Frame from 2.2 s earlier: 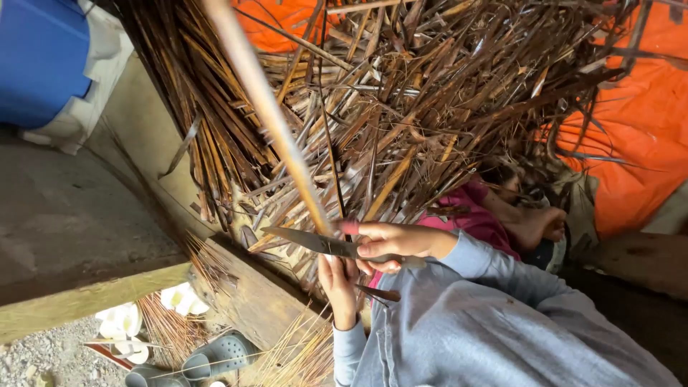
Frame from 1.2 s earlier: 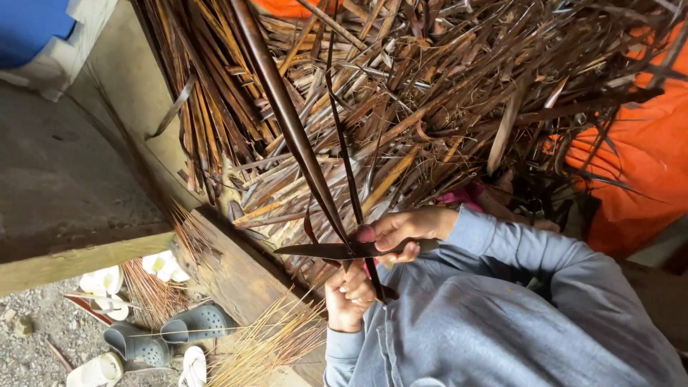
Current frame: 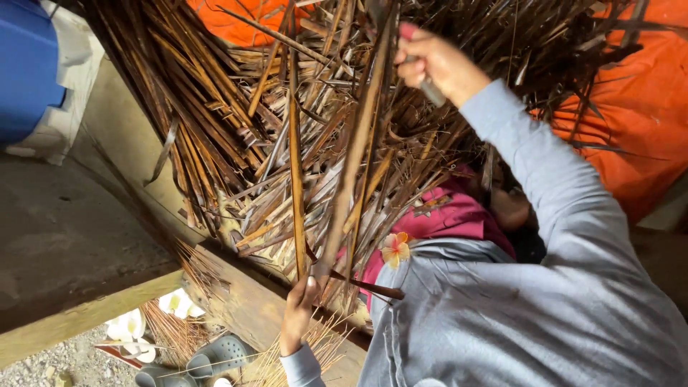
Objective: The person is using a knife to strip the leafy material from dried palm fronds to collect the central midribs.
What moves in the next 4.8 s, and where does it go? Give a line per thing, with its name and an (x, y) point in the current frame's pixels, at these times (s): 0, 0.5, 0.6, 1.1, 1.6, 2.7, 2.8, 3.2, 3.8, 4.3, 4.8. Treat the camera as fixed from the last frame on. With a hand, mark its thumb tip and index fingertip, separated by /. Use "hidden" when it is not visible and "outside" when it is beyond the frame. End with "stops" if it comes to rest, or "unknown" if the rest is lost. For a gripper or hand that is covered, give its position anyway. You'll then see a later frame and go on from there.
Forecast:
knife: (396, 38) (492, 41) (512, 42) (612, 45) (527, 114) outside outside outside (279, 68) (375, 211) (373, 206)
dried palm leaflet with midrib: (360, 134) (336, 165) (339, 158) (287, 146) (303, 136) (323, 152) (324, 153) (355, 149) (336, 168) (373, 99) (430, 106)
left hand: (314, 283)/(324, 273) (262, 291)/(274, 292) (248, 292)/(259, 297) (311, 253)/(320, 239) (322, 244)/(333, 250) (334, 239)/(341, 227) (336, 237)/(344, 227) (349, 236)/(347, 228) (354, 230)/(356, 233) (349, 228)/(348, 210) (350, 235)/(353, 217)

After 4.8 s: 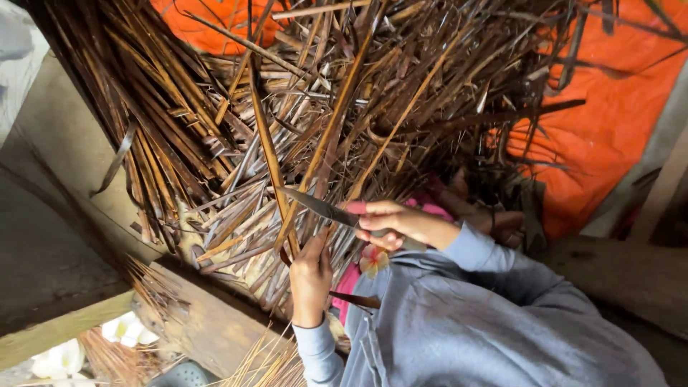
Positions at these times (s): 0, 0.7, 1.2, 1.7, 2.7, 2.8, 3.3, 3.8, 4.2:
knife: (346, 218) (337, 231) (333, 212) (350, 195) (528, 93) (507, 106) (414, 161) (334, 208) (372, 161)
dried palm leaflet with midrib: (400, 124) (364, 153) (350, 155) (364, 137) (393, 169) (396, 177) (245, 173) (371, 145) (383, 139)
left hand: (323, 248)/(325, 230) (327, 243)/(335, 262) (327, 247)/(331, 261) (317, 268)/(318, 282) (256, 292)/(258, 306) (246, 293)/(250, 305) (226, 272)/(237, 272) (315, 239)/(319, 228) (305, 255)/(310, 241)
right hand: (363, 225)/(340, 206) (362, 242)/(337, 225) (361, 219)/(338, 207) (364, 209)/(347, 193) (495, 59)/(498, 54) unknown

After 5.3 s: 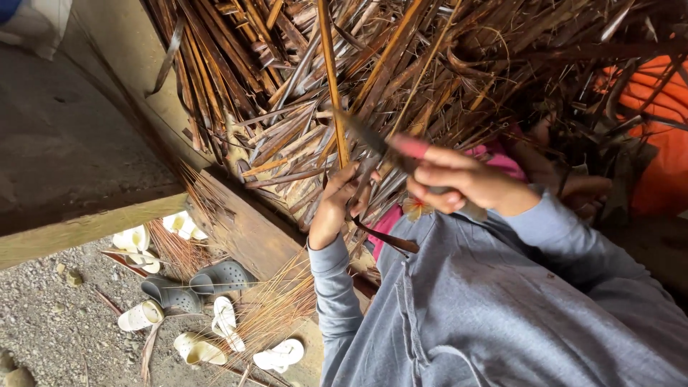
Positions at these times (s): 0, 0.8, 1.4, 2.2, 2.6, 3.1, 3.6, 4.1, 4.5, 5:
knife: (396, 157) (467, 69) (420, 112) (383, 152) (413, 108) (431, 92) (442, 92) (473, 79) (505, 73) (562, 58)
dried palm leaflet with midrib: (421, 77) (425, 85) (456, 64) (431, 82) (441, 70) (465, 63) (474, 61) (453, 86) (463, 78) (452, 85)
left hand: (359, 181)/(378, 179) (340, 187)/(352, 203) (370, 158)/(380, 153) (368, 160)/(376, 159) (359, 167)/(366, 164) (368, 173)/(368, 157) (356, 173)/(362, 174) (335, 184)/(345, 181) (314, 195)/(323, 191) (291, 208)/(300, 207)
right hand: (423, 169)/(395, 136) (480, 91)/(454, 40) (444, 144)/(424, 104) (408, 167)/(383, 139) (436, 134)/(415, 101) (455, 132)/(433, 86) (461, 128)/(447, 84) (487, 116)/(470, 61) (511, 98)/(504, 36) (564, 56)/(563, 13)

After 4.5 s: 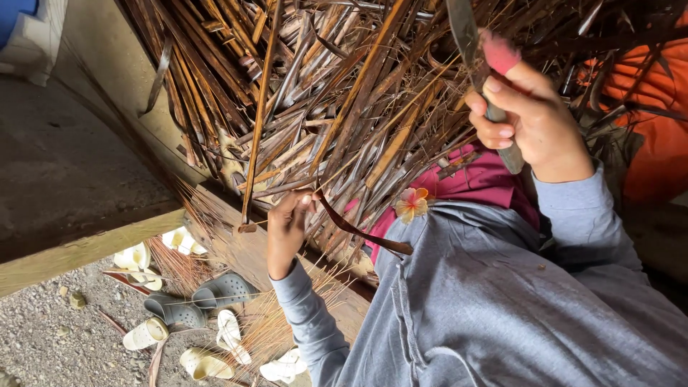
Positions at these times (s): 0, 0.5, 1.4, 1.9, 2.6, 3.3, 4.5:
knife: (478, 70) (532, 52) outside (339, 192) (371, 181) (384, 138) (442, 80)
dried palm leaflet with midrib: (441, 77) (430, 85) (403, 148) (205, 235) (328, 175) (337, 155) (403, 130)
left hand: (306, 202)/(315, 197) (284, 215)/(294, 214) (161, 243)/(165, 244) (123, 306)/(90, 325) (282, 226)/(288, 218) (304, 207)/(296, 194) (343, 213)/(355, 204)
right hand: (486, 94)/(475, 34) (533, 50)/(529, 9) outside (372, 189)/(340, 181) (380, 185)/(364, 192) (396, 157)/(378, 130) (430, 89)/(441, 84)

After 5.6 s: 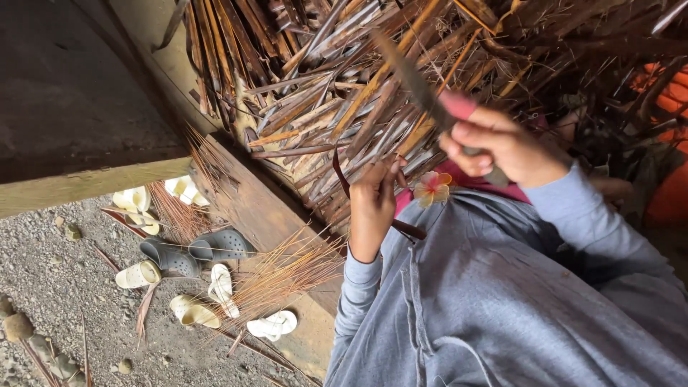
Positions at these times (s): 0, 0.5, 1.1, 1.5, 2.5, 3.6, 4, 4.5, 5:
knife: (432, 105) (406, 158) (459, 83) (472, 76) (543, 29) (472, 81) (402, 144) (427, 156) (426, 131)
dried palm leaflet with midrib: (454, 70) (441, 75) (459, 77) (445, 84) hidden hidden hidden hidden hidden
dried palm leaflet with midrib: hidden hidden hidden hidden hidden outside outside (552, 12) (532, 7)
left hand: (397, 164)/(406, 167) (397, 165)/(409, 175) (397, 167)/(408, 168) (382, 173)/(388, 164) (367, 76)/(382, 85) (377, 71)/(374, 44) (386, 146)/(399, 154) (408, 161)/(409, 174) (420, 158)/(411, 160)
right hand: (459, 132)/(435, 95) (431, 172)/(402, 140) (475, 123)/(449, 79) (488, 97)/(461, 51) (545, 45)/outside (493, 120)/(483, 76) (425, 163)/(402, 129) (459, 167)/(440, 173) (450, 152)/(423, 136)

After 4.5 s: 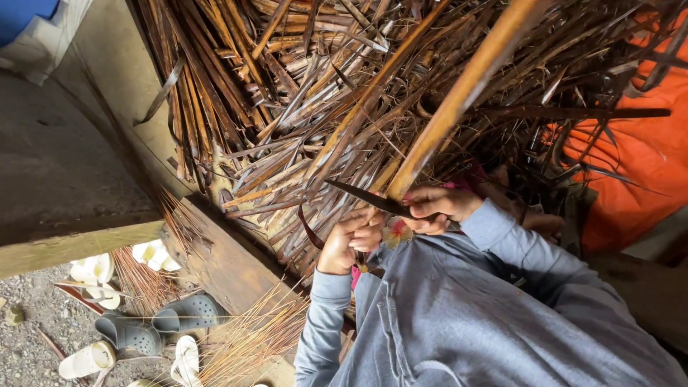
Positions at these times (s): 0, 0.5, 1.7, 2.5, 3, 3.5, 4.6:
knife: (387, 204) (384, 184) (413, 125) (586, 60) hidden hidden (375, 203)
dried palm leaflet with midrib: (464, 91) (449, 88) (412, 115) (447, 127) (204, 167) (275, 105) (394, 116)
left hand: (370, 210)/(372, 221) (380, 205)/(373, 208) (331, 228)/(325, 223) (263, 226)/(260, 221) (231, 238)/(227, 229) (300, 192)/(302, 183) (346, 220)/(352, 235)
right hand: (415, 212)/(400, 219) (406, 201)/(383, 188) (426, 140)/(414, 117) (599, 28)/(606, 5) unknown

